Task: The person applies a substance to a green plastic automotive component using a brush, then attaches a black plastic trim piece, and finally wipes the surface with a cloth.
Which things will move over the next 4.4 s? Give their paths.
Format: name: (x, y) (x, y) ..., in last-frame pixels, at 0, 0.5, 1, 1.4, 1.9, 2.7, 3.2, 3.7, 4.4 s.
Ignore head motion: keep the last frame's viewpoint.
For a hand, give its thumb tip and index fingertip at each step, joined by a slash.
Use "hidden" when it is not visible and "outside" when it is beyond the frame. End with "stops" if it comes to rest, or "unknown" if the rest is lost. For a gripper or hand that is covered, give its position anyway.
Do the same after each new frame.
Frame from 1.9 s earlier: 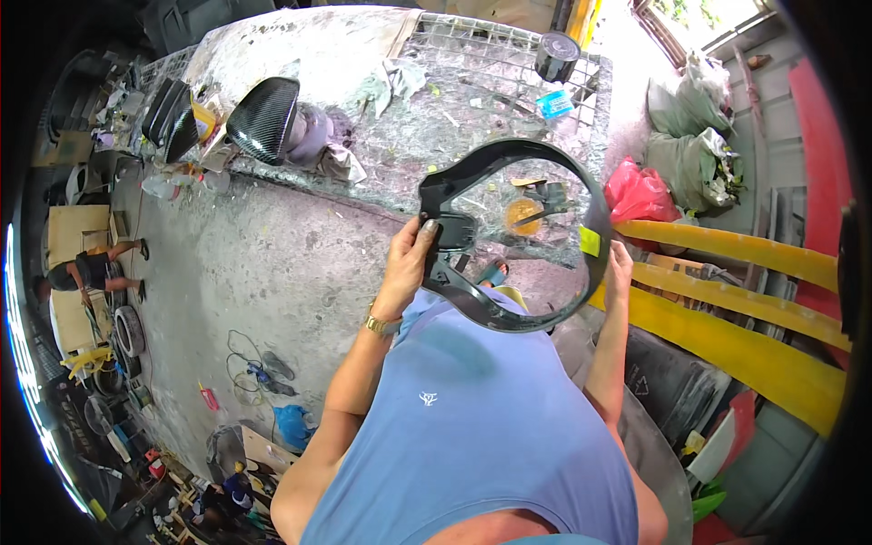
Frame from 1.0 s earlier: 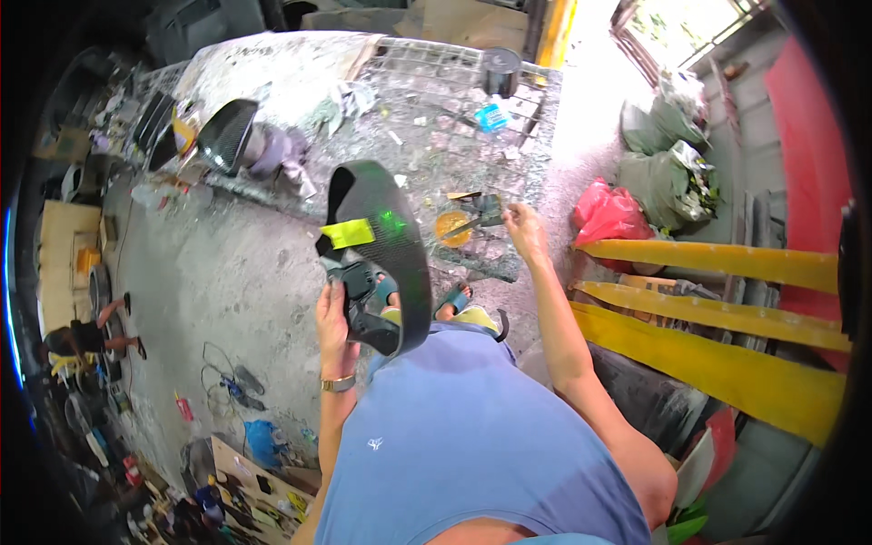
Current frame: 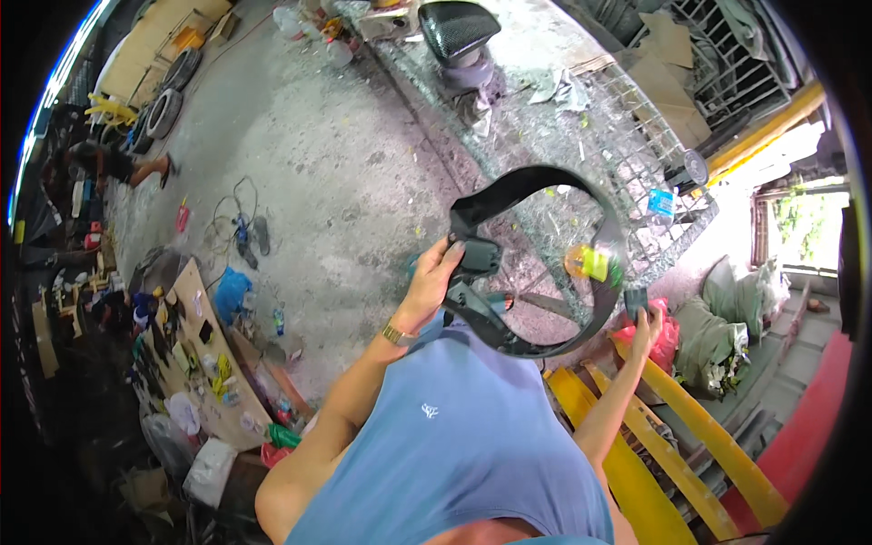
black ring-shaped plastic trim piece: (484, 256) (425, 257) (403, 273) (406, 277) (412, 282) (409, 276) (417, 281) (420, 275) (417, 287)
small dark gray sandpaper piece: (636, 301) (517, 300) (448, 293) (418, 296) (404, 284) (396, 285) (380, 294) (381, 291) (374, 303)
left hand: (459, 244)/(474, 243) (398, 240)/(415, 239) (382, 253)/(399, 253) (388, 258)/(407, 257) (395, 265)/(410, 264) (391, 258)/(404, 258) (397, 265)/(404, 270) (400, 261)/(412, 265) (396, 271)/(409, 273)
right hand: (643, 307)/(647, 302) (545, 308)/(552, 293) (461, 297)/(469, 275) (445, 297)/(446, 283) (433, 283)/(437, 269) (427, 295)/(433, 278) (410, 302)/(411, 292) (417, 300)/(415, 286) (413, 312)/(406, 295)

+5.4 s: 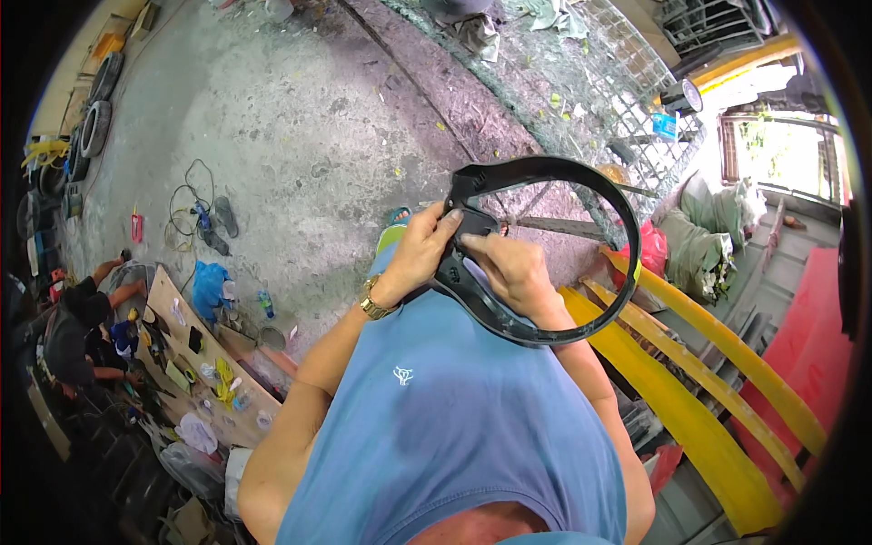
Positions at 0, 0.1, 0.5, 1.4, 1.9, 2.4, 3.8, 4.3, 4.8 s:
black ring-shaped plastic trim piece: (481, 225) (482, 230) (490, 217) (498, 208) (493, 207) (494, 206) (497, 194) (486, 185) (491, 185)
small dark gray sandpaper piece: (466, 249) (470, 257) (475, 248) (487, 239) (518, 243) (481, 235) (500, 228) (527, 202) (509, 223)
left hand: (459, 213)/(467, 219) (462, 214)/(472, 218) (468, 201)/(478, 210) (475, 189)/(486, 196) (472, 186)/(489, 193) (470, 191)/(482, 199) (468, 171)/(482, 186) (465, 167)/(480, 175) (467, 165)/(476, 180)
right hand: (478, 262)/(469, 247) (480, 262)/(469, 247) (485, 254)/(476, 239) (492, 237)/(490, 227) (512, 245)/(514, 236) (488, 239)/(485, 231) (501, 234)/(497, 219) (526, 209)/(528, 189) (526, 229)/(520, 212)

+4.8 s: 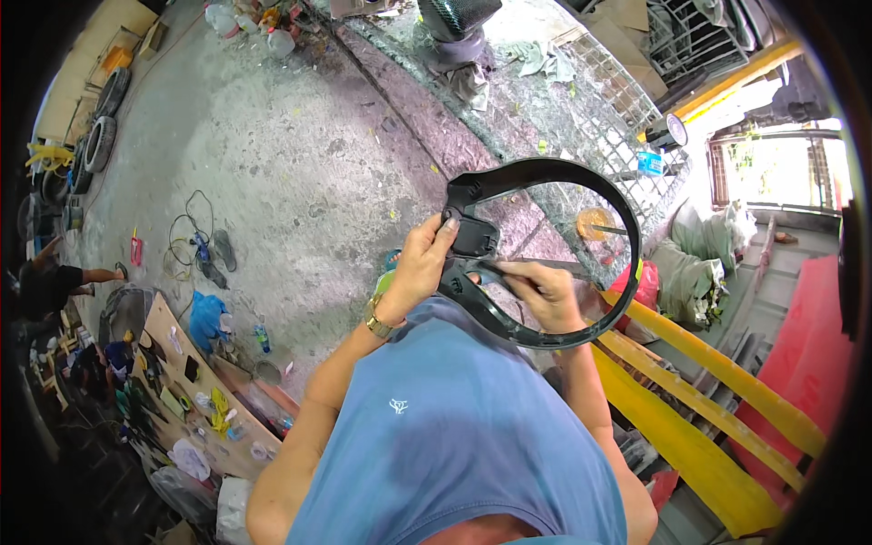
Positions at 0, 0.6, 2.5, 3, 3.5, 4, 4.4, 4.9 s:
black ring-shaped plastic trim piece: (478, 238) (473, 252) (465, 248) (469, 252) (467, 246) (423, 223) (356, 211) (307, 214)
small dark gray sandpaper piece: (496, 274) (509, 284) (489, 272) (470, 271) (468, 269) (529, 249) (468, 221) (456, 195)
left hand: (455, 220)/(464, 234) (449, 238)/(457, 245) (441, 230)/(453, 235) (444, 240)/(452, 246) (443, 232)/(455, 239) (395, 217)/(408, 221) (328, 208)/(349, 203) (283, 215)/(300, 208)
right hand: (512, 279)/(506, 263) (517, 286)/(512, 273) (493, 278)/(484, 263) (499, 279)/(485, 262) (490, 281)/(477, 265) (531, 251)/(528, 231) (474, 227)/(477, 210) (447, 202)/(451, 194)

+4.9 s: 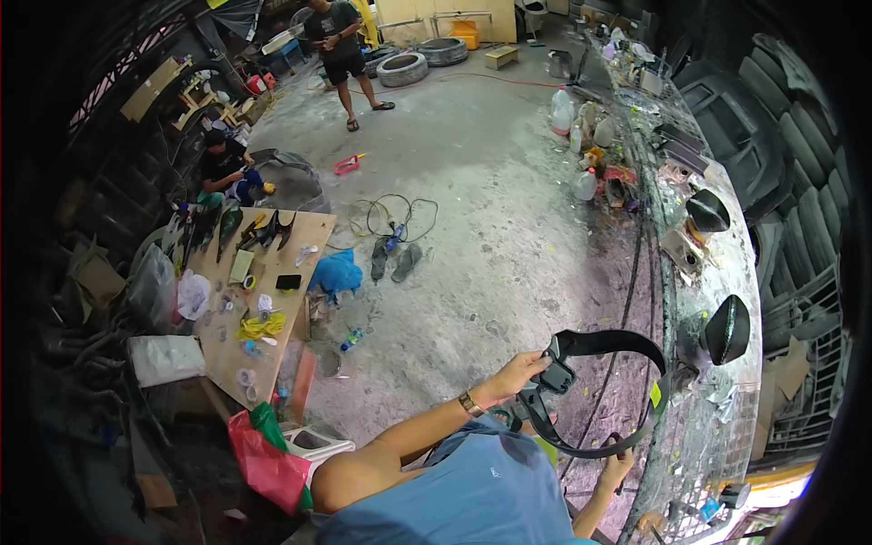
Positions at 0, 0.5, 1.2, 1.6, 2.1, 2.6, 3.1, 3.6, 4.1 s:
black ring-shaped plastic trim piece: (560, 377) (572, 335) (586, 283) (548, 236) (472, 184) (448, 130) (449, 93) (450, 59) (477, 43)
small dark gray sandpaper piece: (616, 444) (614, 404) (609, 342) (593, 307) (574, 284) (554, 217) (512, 130) (529, 152) (554, 128)
left hand: (548, 361)/(558, 368) (558, 319)/(568, 325) (571, 267)/(578, 274) (533, 222)/(540, 229) (459, 174)/(467, 180) (433, 124)/(440, 127) (439, 89)/(444, 91) (444, 55)/(448, 58) (470, 40)/(474, 44)
right hand: (607, 443)/(613, 441) (612, 402)/(615, 404) (599, 342)/(609, 343) (586, 310)/(594, 303) (566, 283)/(571, 288) (548, 215)/(550, 218) (510, 131)/(511, 132) (528, 151)/(529, 152) (550, 126)/(553, 126)

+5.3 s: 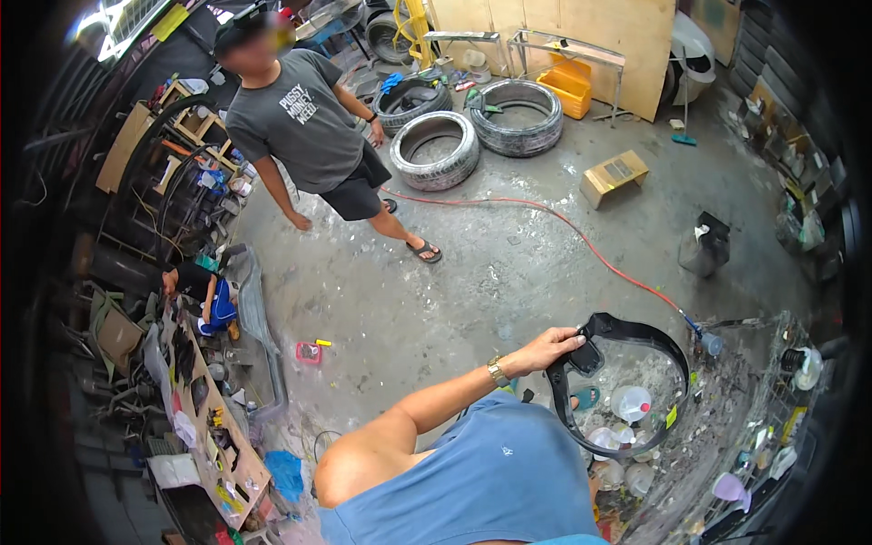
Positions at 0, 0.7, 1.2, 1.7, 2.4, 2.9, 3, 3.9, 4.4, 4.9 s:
black ring-shaped plastic trim piece: (589, 360) (624, 333) (626, 316) (664, 341) (644, 347) (619, 379) (616, 390) (565, 509) (559, 522) (568, 525)
small dark gray sandpaper piece: hidden (648, 420) hidden hidden hidden (609, 462) (612, 464) (545, 535) outside outside
left hand: (583, 338)/(588, 348) (617, 317)/(617, 315) (627, 301)/(616, 291) (660, 320)/(657, 325) (642, 325)/(640, 331) (623, 352)/(620, 363) (621, 363)/(619, 375) (575, 493)/(562, 497) (565, 506)/(555, 507) (573, 510)/(561, 511)
right hand: (594, 471)/(601, 465) (645, 418)/(651, 416) (754, 385)/(768, 379) (727, 395)/(730, 393) (597, 476)/(597, 474) (606, 462)/(610, 458) (606, 461)/(613, 457) (539, 542)/(556, 528) outside/(547, 540) outside/(557, 539)

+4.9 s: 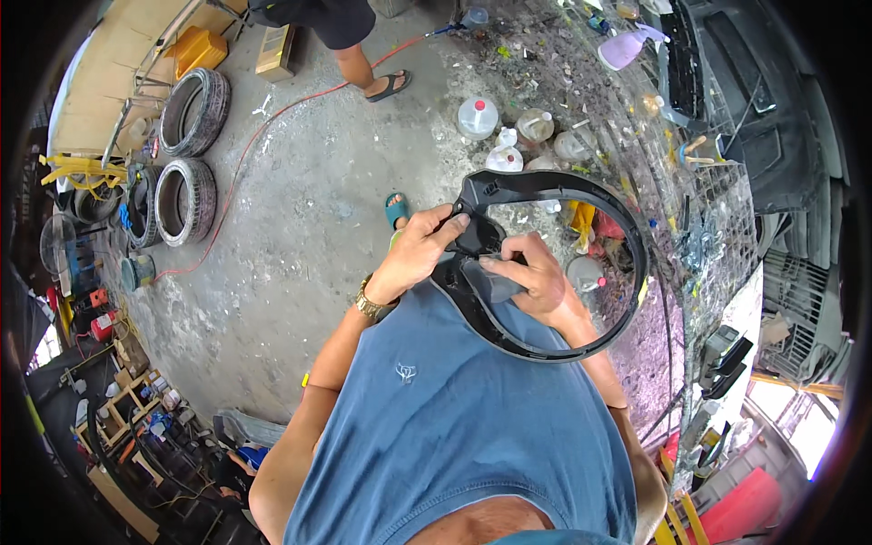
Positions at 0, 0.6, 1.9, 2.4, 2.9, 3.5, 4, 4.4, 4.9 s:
black ring-shaped plastic trim piece: (485, 236) (479, 234) (470, 256) (473, 260) (470, 257) (467, 258) (468, 252) (463, 252) (459, 257)
small dark gray sandpaper piece: (500, 278) (489, 279) (488, 301) (490, 305) (482, 303) (476, 306) (468, 301) (523, 272) (496, 278)
left hand: (461, 222)/(458, 236) (461, 214)/(457, 234) (448, 234)/(441, 254) (453, 238)/(447, 255) (447, 238)/(439, 254) (447, 241)/(431, 260) (447, 238)/(441, 254) (440, 232)/(422, 253) (435, 242)/(417, 260)
right hand: (508, 281)/(480, 259) (502, 284)/(476, 262) (502, 303)/(474, 283) (498, 305)/(474, 287) (489, 299)/(462, 282) (495, 306)/(467, 288) (489, 301)/(464, 283) (521, 280)/(522, 258) (490, 289)/(497, 269)

